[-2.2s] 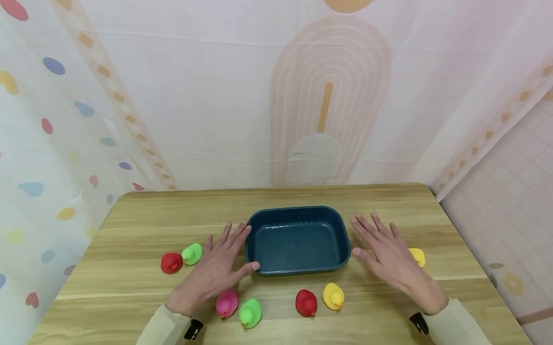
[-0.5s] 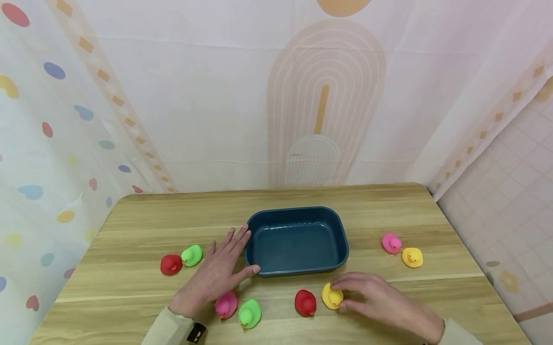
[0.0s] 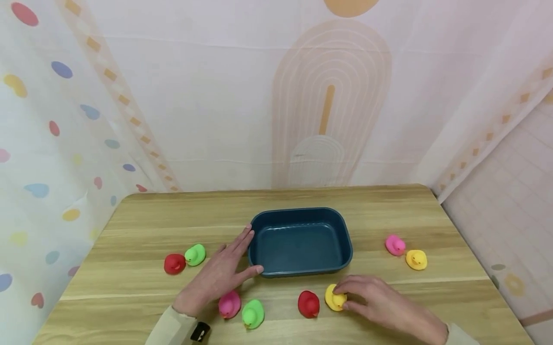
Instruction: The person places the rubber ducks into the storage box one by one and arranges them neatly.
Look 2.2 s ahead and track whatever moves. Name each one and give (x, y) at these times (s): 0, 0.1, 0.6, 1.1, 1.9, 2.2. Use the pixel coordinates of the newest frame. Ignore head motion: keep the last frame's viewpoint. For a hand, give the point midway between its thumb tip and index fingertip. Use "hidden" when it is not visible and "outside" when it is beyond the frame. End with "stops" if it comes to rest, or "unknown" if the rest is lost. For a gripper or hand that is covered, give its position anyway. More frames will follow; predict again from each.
yellow rubber duck: (335, 297) (335, 296) (330, 285) (321, 267) (296, 238) (289, 231)
right hand: (323, 299) (323, 298) (319, 288) (311, 269) (286, 238) (278, 229)

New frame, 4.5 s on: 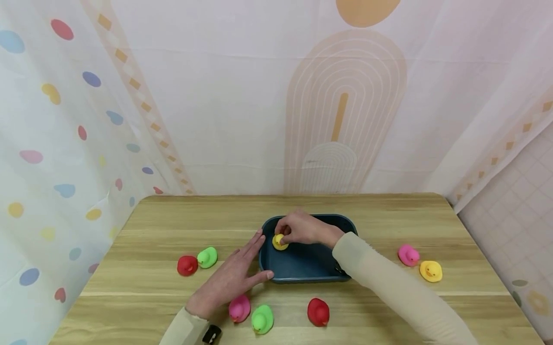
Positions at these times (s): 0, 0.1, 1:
right hand: (265, 239) (266, 238) (272, 226)

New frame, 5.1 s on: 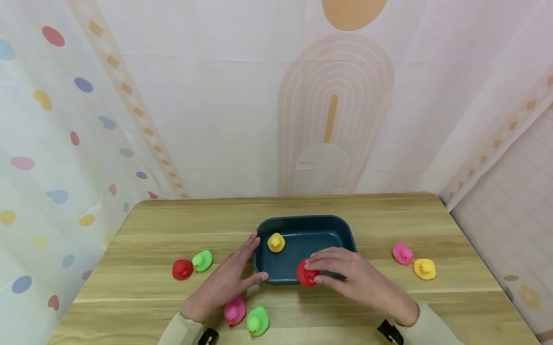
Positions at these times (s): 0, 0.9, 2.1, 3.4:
red rubber duck: (308, 273) (300, 246) (294, 241) (294, 242)
right hand: (298, 274) (290, 244) (281, 238) (282, 240)

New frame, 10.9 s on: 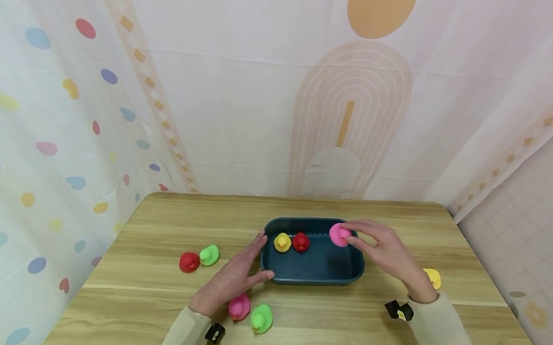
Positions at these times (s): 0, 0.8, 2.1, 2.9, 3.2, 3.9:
pink rubber duck: (340, 235) (329, 233) (319, 240) stops
right hand: (330, 234) (319, 230) (305, 238) (304, 239) (304, 239) (325, 236)

